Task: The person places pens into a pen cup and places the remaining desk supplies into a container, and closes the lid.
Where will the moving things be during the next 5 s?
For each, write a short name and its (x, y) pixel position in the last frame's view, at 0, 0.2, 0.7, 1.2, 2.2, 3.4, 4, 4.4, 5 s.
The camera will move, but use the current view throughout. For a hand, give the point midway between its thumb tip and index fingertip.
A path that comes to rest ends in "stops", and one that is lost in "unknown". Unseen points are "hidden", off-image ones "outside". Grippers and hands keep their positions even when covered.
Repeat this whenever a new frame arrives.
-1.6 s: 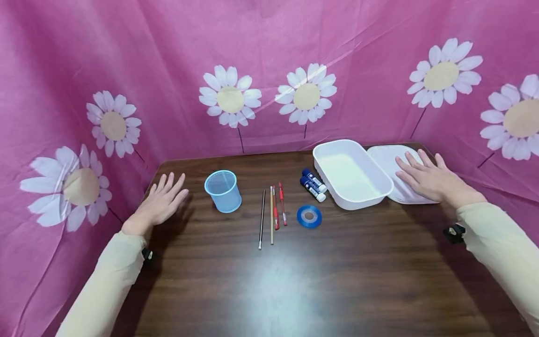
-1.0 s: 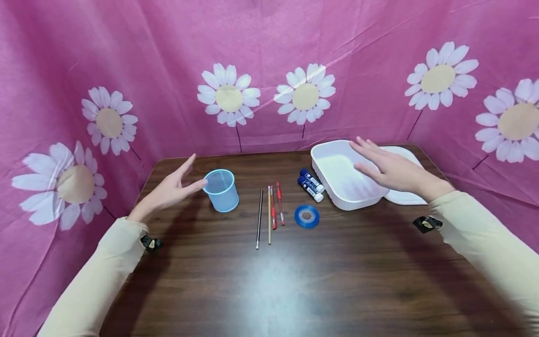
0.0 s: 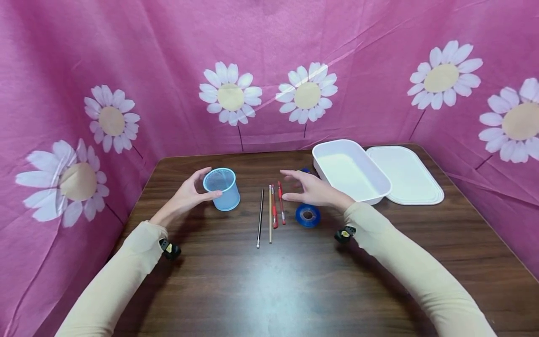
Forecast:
red pen: (281, 202) (281, 202) (282, 204) (282, 204) (282, 195) (237, 172) (228, 168) (227, 175) (225, 183)
right hand: (286, 184) (282, 186) (281, 188) (280, 191) (280, 179) (238, 148) (235, 150) (232, 159) (228, 168)

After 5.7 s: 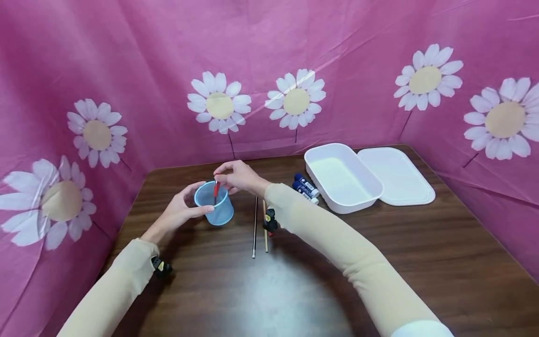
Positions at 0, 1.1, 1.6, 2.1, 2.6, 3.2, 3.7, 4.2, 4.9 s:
red pen: (270, 233) (270, 233) (270, 233) (270, 233) (268, 211) (270, 212) (270, 212) (273, 210) (261, 199)
right hand: (216, 178) (224, 175) (255, 187) (267, 201) (268, 203) (270, 202) (270, 201) (273, 197) (267, 186)

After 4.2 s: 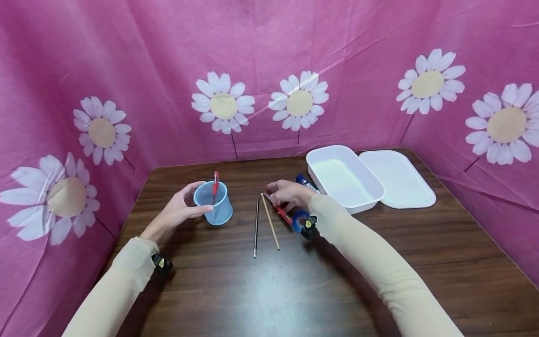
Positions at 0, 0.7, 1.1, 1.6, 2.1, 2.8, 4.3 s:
red pen: (279, 209) (270, 199) (269, 199) (262, 200) (251, 198) (228, 192) (221, 191)
right hand: (275, 197) (269, 186) (268, 185) (260, 183) (250, 181) (235, 172) (225, 175)

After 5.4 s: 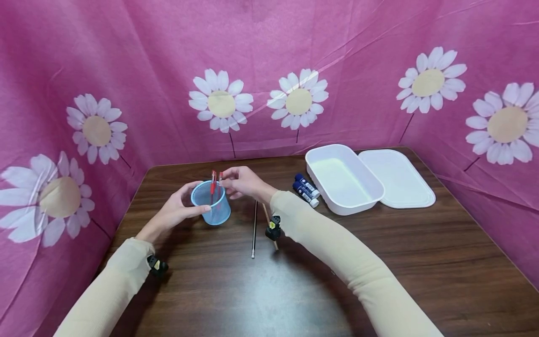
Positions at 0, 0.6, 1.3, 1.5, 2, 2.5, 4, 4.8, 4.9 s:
yellow pencil: (268, 219) (268, 219) (268, 219) (268, 219) (268, 219) (269, 222) (270, 215) (252, 208) (246, 207)
right hand: (222, 182) (228, 182) (256, 187) (261, 193) (263, 203) (264, 204) (265, 193) (249, 180) (246, 176)

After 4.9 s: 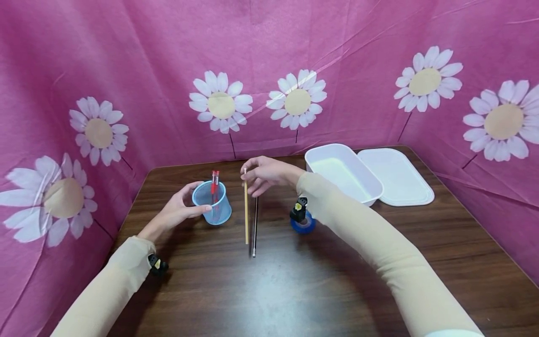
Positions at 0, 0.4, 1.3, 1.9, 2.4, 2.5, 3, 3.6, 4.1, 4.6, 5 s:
yellow pencil: (246, 206) (232, 193) (228, 172) (225, 181) (223, 189) stops
right hand: (246, 175) (240, 161) (247, 147) (235, 158) (229, 166) (228, 166) (227, 165) (221, 164) (224, 169) (228, 172) (232, 175)

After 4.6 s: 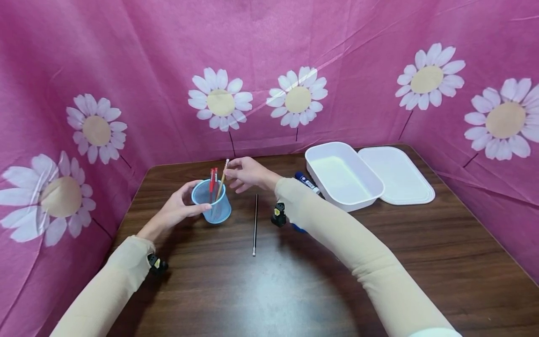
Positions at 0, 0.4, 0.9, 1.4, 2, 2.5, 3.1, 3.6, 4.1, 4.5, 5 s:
black pencil: (255, 225) (255, 225) (255, 225) (255, 225) (257, 224) (263, 222) (266, 221) (262, 217) (255, 217) (251, 218) (243, 214)
right hand: (227, 171) (232, 173) (250, 189) (256, 196) (256, 200) (259, 199) (260, 199) (257, 197) (252, 195) (248, 194) (247, 187)

